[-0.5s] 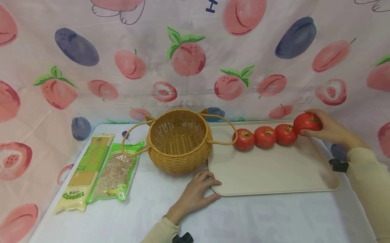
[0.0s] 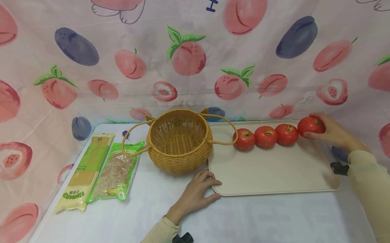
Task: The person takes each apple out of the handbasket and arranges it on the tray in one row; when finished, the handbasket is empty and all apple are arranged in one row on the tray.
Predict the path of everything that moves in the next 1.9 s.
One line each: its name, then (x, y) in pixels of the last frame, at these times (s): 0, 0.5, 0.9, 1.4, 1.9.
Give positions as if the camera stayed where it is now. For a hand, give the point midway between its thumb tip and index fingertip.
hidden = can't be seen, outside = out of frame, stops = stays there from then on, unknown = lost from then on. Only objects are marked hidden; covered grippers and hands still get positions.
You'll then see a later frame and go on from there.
right hand: (308, 124) (307, 126) (304, 127) (300, 128) unknown

